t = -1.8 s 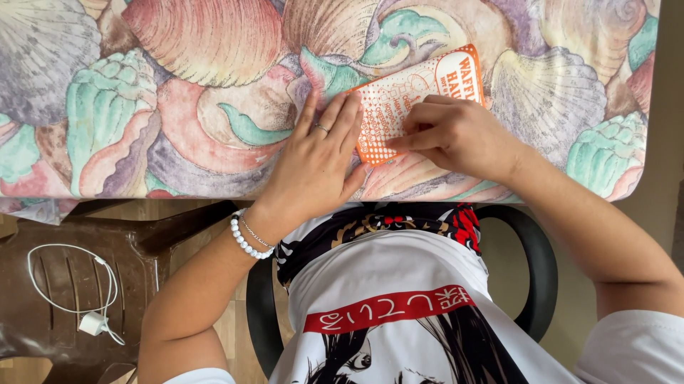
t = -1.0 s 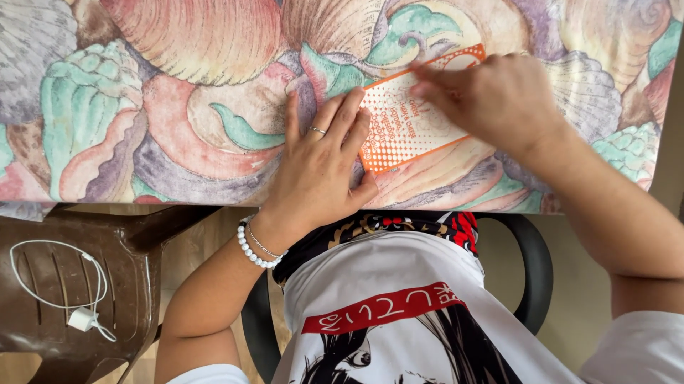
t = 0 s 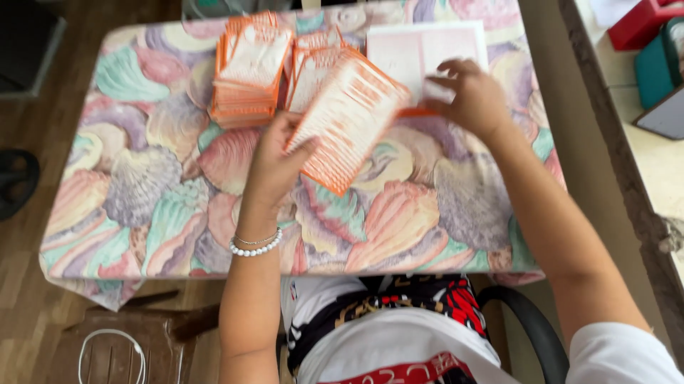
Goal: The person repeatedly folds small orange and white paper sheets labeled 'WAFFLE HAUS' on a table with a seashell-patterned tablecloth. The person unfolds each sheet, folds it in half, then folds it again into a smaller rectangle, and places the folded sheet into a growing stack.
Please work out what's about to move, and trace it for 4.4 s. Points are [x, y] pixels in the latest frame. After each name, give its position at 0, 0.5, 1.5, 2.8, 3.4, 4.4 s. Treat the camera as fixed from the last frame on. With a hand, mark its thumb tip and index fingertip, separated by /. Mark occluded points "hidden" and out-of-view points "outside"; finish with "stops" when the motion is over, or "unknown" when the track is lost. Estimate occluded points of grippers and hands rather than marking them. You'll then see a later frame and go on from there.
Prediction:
folded orange and white Waffle Haus wrapper: [347, 119] [309, 76] [310, 99] stops
white and orange Waffle Haus paper sheets: [423, 64] [426, 53] [434, 53] [437, 40] [372, 192] [312, 236]
left hand: [318, 140]/[311, 120] [302, 86]/[302, 68] [415, 102]/[407, 90] [420, 119]/[422, 106] [355, 182]/[344, 174] [312, 197]/[303, 188]
right hand: [426, 103]/[431, 81] [423, 101]/[421, 103] [437, 82]/[437, 87] [453, 70]/[448, 54] [400, 263]/[402, 221] [406, 198]/[439, 145]

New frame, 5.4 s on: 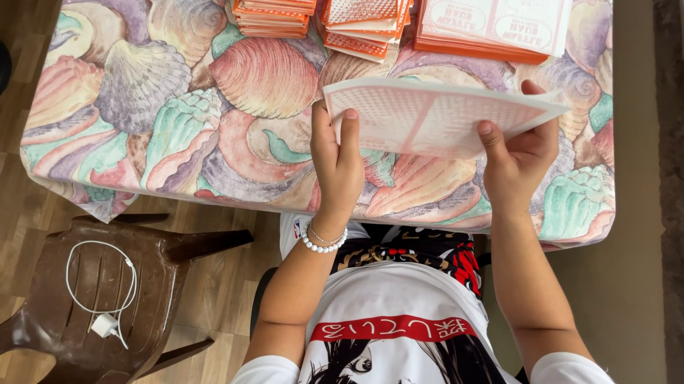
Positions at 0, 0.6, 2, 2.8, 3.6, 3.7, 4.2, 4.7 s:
white and orange Waffle Haus paper sheets: [430, 119] [428, 122] [452, 178] [440, 177] stops
left hand: [349, 108]/[353, 100] [348, 117]/[356, 111] [370, 168]/[366, 192] [376, 129]/[387, 125] [384, 134]/[387, 137] [383, 134]/[385, 137] [381, 136]/[378, 143] [383, 137]/[379, 144]
right hand: [483, 121]/[535, 83] [481, 127]/[528, 93] [444, 134]/[449, 131] [419, 127]/[417, 119] [429, 133]/[435, 141] [430, 135]/[435, 143] [428, 140]/[432, 141] [422, 136]/[430, 139]

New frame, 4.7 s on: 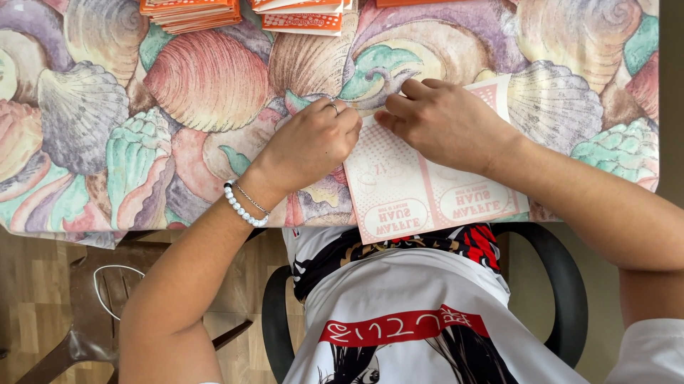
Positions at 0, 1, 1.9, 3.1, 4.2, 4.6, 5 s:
left hand: [349, 126]/[347, 133] [362, 158]/[377, 118] [382, 140]/[406, 106] [410, 134]/[412, 130] [418, 143]/[442, 108] [423, 141]/[449, 105] [425, 140]/[448, 104]
right hand: [392, 120]/[404, 120] [408, 116]/[421, 125] [437, 108]/[453, 117] [481, 96]/[482, 101] [477, 107]/[469, 102] [484, 103]/[495, 123] [483, 107]/[494, 124]

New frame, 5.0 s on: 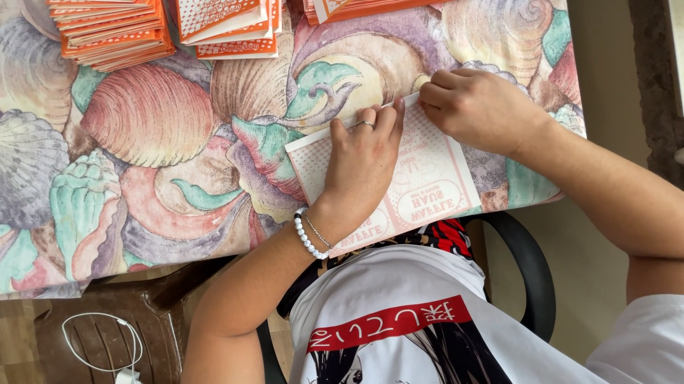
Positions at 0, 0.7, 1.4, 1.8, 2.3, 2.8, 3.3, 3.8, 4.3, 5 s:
white and orange Waffle Haus paper sheets: [384, 172] [385, 173] [404, 126] [370, 135] [376, 171] stops
left hand: [384, 136]/[400, 99] [379, 132]/[402, 103] [315, 130]/[307, 110] [273, 160]/[307, 156] [296, 164]/[305, 194] [265, 167]/[257, 146] [296, 158]/[289, 130] stops
right hand: [435, 98]/[447, 113] [469, 84]/[446, 90] [449, 179]/[508, 28] [383, 135]/[412, 76] [357, 126]/[364, 42] [291, 113]/[291, 110] [294, 108]/[285, 106] [299, 106]/[290, 110] [299, 116]/[289, 116] [291, 128]/[308, 130]

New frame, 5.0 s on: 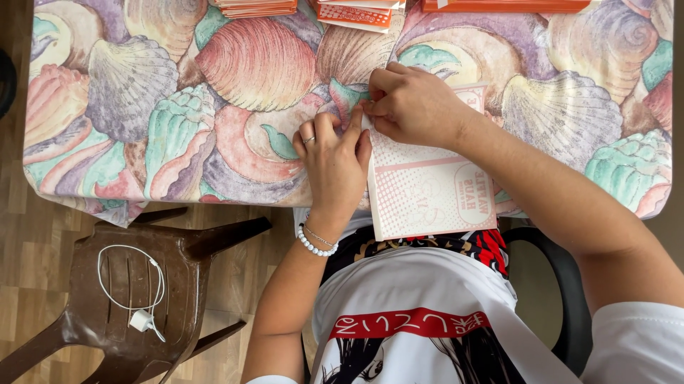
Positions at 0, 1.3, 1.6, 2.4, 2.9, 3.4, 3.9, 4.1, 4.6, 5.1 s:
white and orange Waffle Haus paper sheets: [430, 162] [420, 172] [417, 172] [412, 168] [411, 169] [408, 172] stops
left hand: [366, 134]/[361, 107] [365, 164]/[367, 117] [364, 163]/[365, 114] [389, 142]/[373, 117] [400, 137]/[387, 112] [404, 143]/[402, 98] [405, 143]/[407, 97] stops
right hand: [365, 109]/[377, 116] [395, 118]/[387, 111] [401, 116]/[400, 116] [426, 102]/[431, 103] [422, 107]/[425, 104] [444, 111]/[450, 112] [450, 108]/[435, 101] [452, 110]/[455, 117] [456, 109]/[459, 122] [438, 107]/[440, 107]

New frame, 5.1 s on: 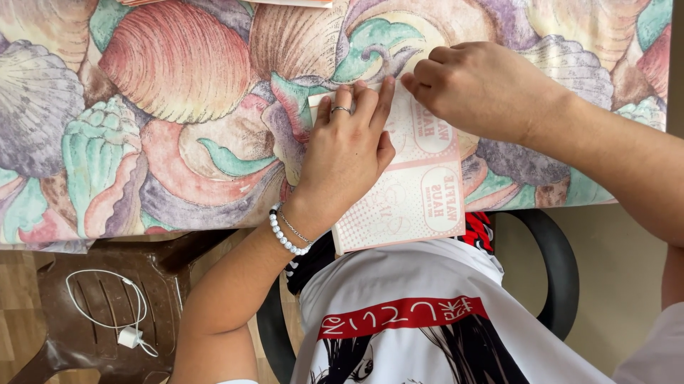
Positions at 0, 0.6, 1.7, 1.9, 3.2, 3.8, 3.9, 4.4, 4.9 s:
white and orange Waffle Haus paper sheets: [390, 166] [390, 165] [468, 122] [465, 118] [413, 151] [412, 144] stops
left hand: [384, 132]/[388, 77] [384, 131]/[388, 78] [359, 155]/[360, 130] [364, 151]/[361, 130] [317, 147]/[330, 126] [372, 198]/[369, 194] [371, 197]/[368, 195] [361, 195]/[366, 165] [369, 196]/[364, 166]
right hand: [422, 84]/[425, 83] [474, 85]/[457, 78] [496, 110]/[535, 81] [499, 111]/[534, 86] [376, 195]/[378, 191] [387, 195]/[386, 190] [388, 193]/[387, 190] [391, 194]/[384, 194] [394, 193]/[382, 195]

